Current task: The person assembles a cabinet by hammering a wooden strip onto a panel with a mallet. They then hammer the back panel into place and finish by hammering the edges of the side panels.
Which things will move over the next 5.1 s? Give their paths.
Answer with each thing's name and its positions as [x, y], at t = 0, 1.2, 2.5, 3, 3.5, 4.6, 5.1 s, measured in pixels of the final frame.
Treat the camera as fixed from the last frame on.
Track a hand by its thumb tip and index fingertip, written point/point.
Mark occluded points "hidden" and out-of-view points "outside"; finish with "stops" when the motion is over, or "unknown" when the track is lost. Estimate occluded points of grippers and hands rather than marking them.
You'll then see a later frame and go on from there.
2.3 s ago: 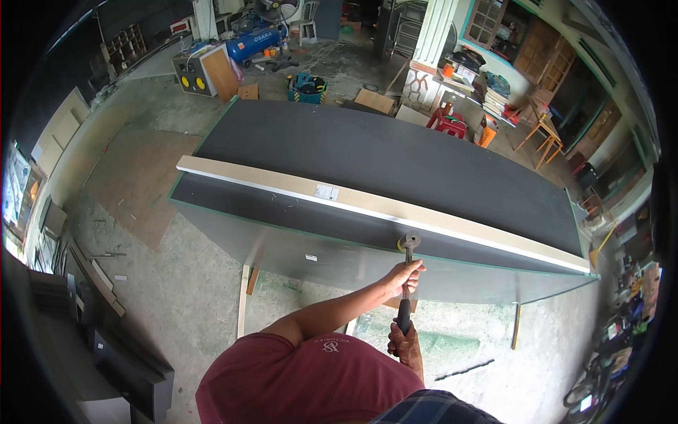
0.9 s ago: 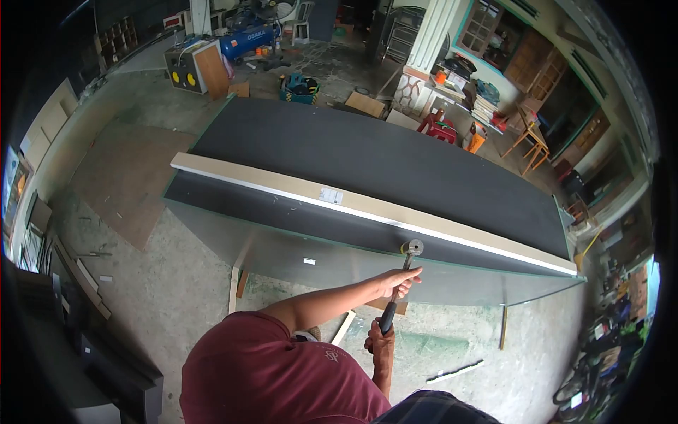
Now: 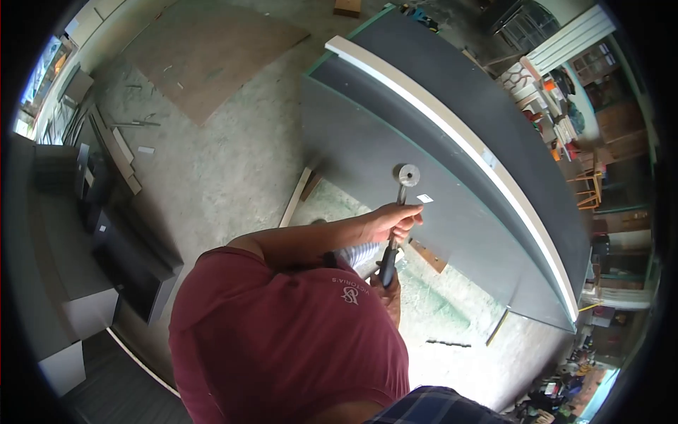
yellow-faced metal mallet with black grip: [396, 225] [311, 84] [329, 95] [335, 102] [355, 113] [378, 149] [375, 150]
left hand: [422, 206]/[420, 223] [334, 70]/[332, 80] [348, 79]/[350, 89] [349, 84]/[351, 93] [370, 93]/[368, 105] [400, 132]/[395, 143] [398, 132]/[392, 143]
right hand: [372, 278]/[378, 269] [277, 109]/[288, 116] [312, 129]/[317, 134] [325, 138]/[330, 143] [343, 146]/[347, 156] [358, 177]/[359, 186] [353, 180]/[357, 189]

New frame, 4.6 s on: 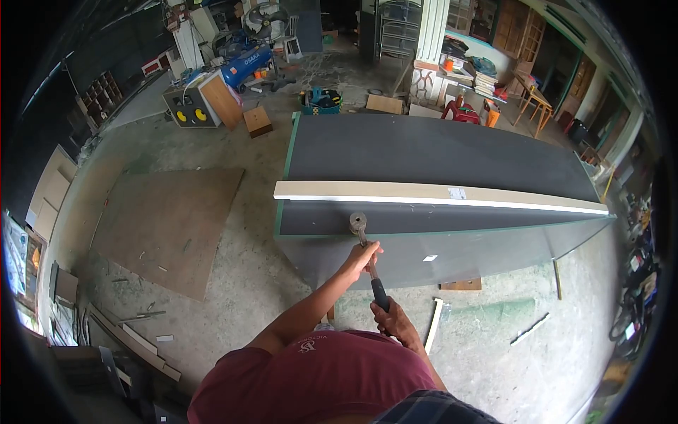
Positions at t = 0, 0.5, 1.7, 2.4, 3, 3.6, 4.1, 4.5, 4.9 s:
yellow-faced metal mallet with black grip: [372, 269] [371, 271] [400, 274] [401, 277] [400, 277] [398, 277] [378, 281] [274, 292] [198, 294]
left hand: [379, 242]/[380, 252] [377, 244]/[379, 254] [413, 253]/[412, 259] [413, 253]/[413, 261] [412, 253]/[412, 261] [410, 252]/[410, 262] [388, 256]/[389, 266] [263, 274]/[273, 281] [187, 282]/[193, 282]
right hand: [373, 304]/[377, 307] [370, 307]/[376, 308] [389, 309]/[392, 312] [390, 310]/[393, 312] [390, 311]/[393, 313] [388, 312]/[393, 312] [367, 320]/[370, 316] [301, 323]/[300, 316] [225, 312]/[226, 304]

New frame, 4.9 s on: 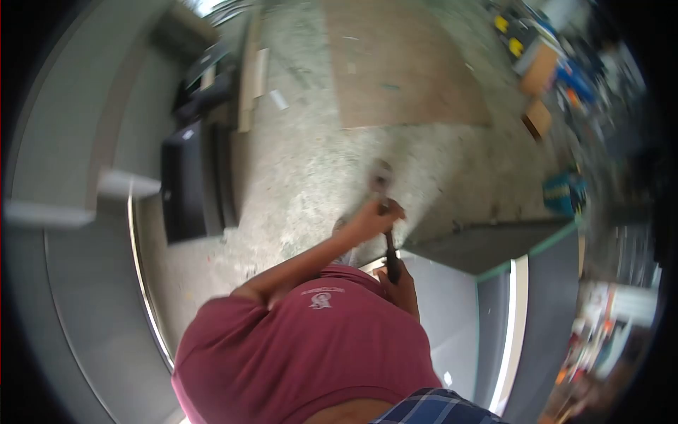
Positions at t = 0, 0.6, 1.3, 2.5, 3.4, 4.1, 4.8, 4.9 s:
yellow-faced metal mallet with black grip: [388, 225] [446, 148] [566, 187] [578, 195] [579, 195] [574, 193] [600, 189] [604, 188]
left hand: [400, 213]/[402, 217] [467, 139]/[462, 142] [580, 189]/[571, 192] [580, 205]/[576, 204] [579, 208]/[575, 204] [576, 208]/[572, 204] [606, 189]/[602, 185] [609, 188]/[605, 184]
right hand: [380, 273]/[387, 260] [429, 184]/[431, 179] [544, 184]/[540, 191] [570, 173]/[564, 169] [572, 170]/[568, 169] [569, 169]/[565, 171] [585, 164]/[581, 162] [591, 164]/[587, 163]

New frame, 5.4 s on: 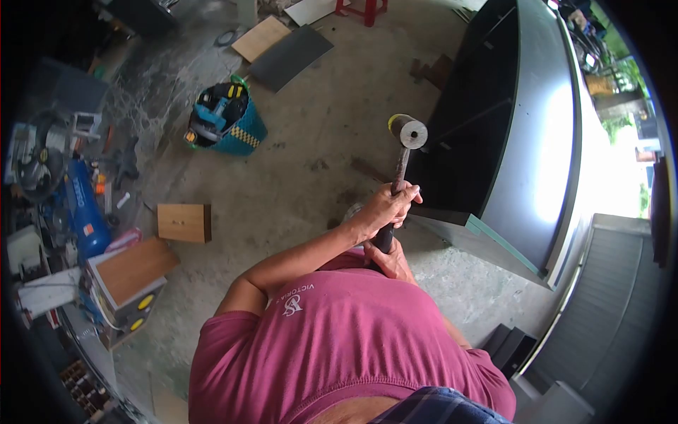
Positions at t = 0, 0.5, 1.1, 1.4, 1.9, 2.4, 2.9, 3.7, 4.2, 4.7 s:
yellow-faced metal mallet with black grip: [397, 191] [429, 110] [503, 112] [517, 105] [515, 92] [514, 87] [511, 62] [498, 6] outside outside
left hand: [416, 188]/[417, 202] [450, 103]/[448, 117] [520, 115]/[513, 125] [532, 111]/[524, 116] [526, 104]/[521, 107] [523, 102]/[517, 103] [520, 73]/[515, 74] [508, 6]/[506, 12] [526, 0]/[524, 4] [528, 5]/[527, 8]
right hand: [366, 243]/[369, 244] [399, 148]/[399, 150] [469, 115]/[465, 122] [485, 99]/[481, 105] [495, 77]/[489, 84] [493, 68]/[486, 74] [485, 45]/[480, 52] [477, 5]/[476, 11] outside outside

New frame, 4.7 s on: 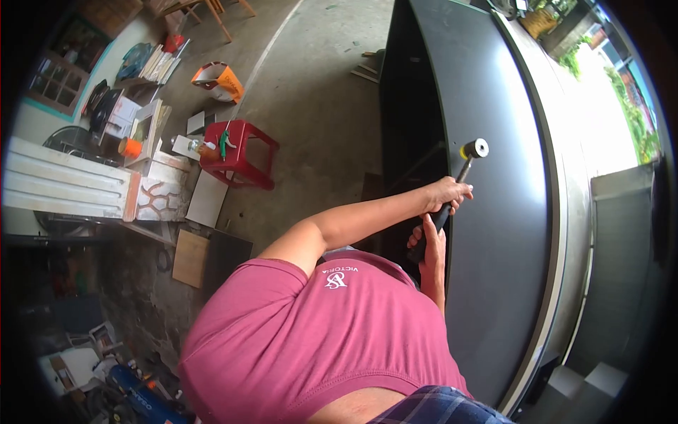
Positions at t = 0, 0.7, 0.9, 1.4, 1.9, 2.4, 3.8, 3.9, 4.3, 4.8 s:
yellow-faced metal mallet with black grip: [449, 197] [442, 179] [443, 176] [440, 177] [438, 177] [437, 175] [368, 32] [382, 21] outside outside
left hand: [472, 187]/[470, 198] [462, 180]/[458, 190] [459, 180]/[455, 189] [456, 179]/[446, 187] [455, 177]/[443, 184] [453, 175]/[444, 182] [378, 22]/[375, 29] [392, 12]/[390, 20] outside outside
right hand: [426, 215]/[420, 216] [409, 191]/[408, 197] [408, 187]/[406, 194] [405, 187]/[403, 194] [404, 188]/[403, 194] [402, 186]/[401, 192] [343, 66]/[347, 68] [360, 47]/[363, 49] outside/[400, 1] outside

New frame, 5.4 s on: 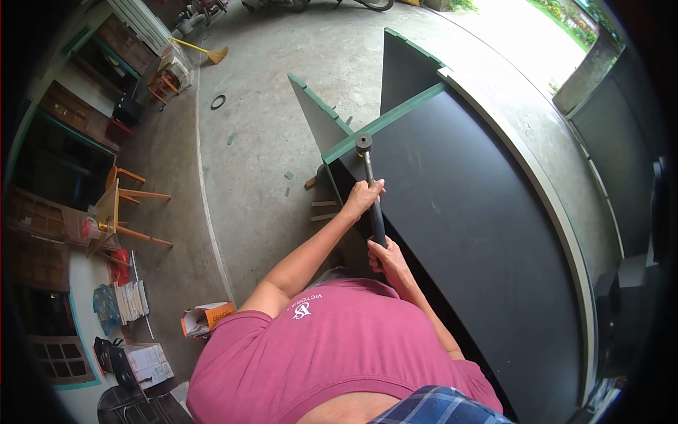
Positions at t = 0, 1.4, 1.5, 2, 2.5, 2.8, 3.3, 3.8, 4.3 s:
yellow-faced metal mallet with black grip: [374, 197] [368, 195] [365, 193] [361, 192] [357, 193] [391, 241] [440, 377] [465, 400] [484, 397]
left hand: [383, 180]/[381, 194] [380, 182]/[379, 194] [380, 182]/[379, 194] [375, 184]/[375, 195] [374, 185]/[372, 197] [406, 230]/[402, 241] [452, 386]/[440, 383] [475, 403]/[465, 399] [497, 399]/[485, 397]
right hand: [370, 243]/[373, 247] [357, 238]/[360, 243] [355, 238]/[358, 242] [343, 233]/[345, 237] [336, 235]/[339, 242] [362, 286]/[364, 289] [397, 394]/[396, 393] [428, 414]/[424, 412] [453, 419]/[451, 413]

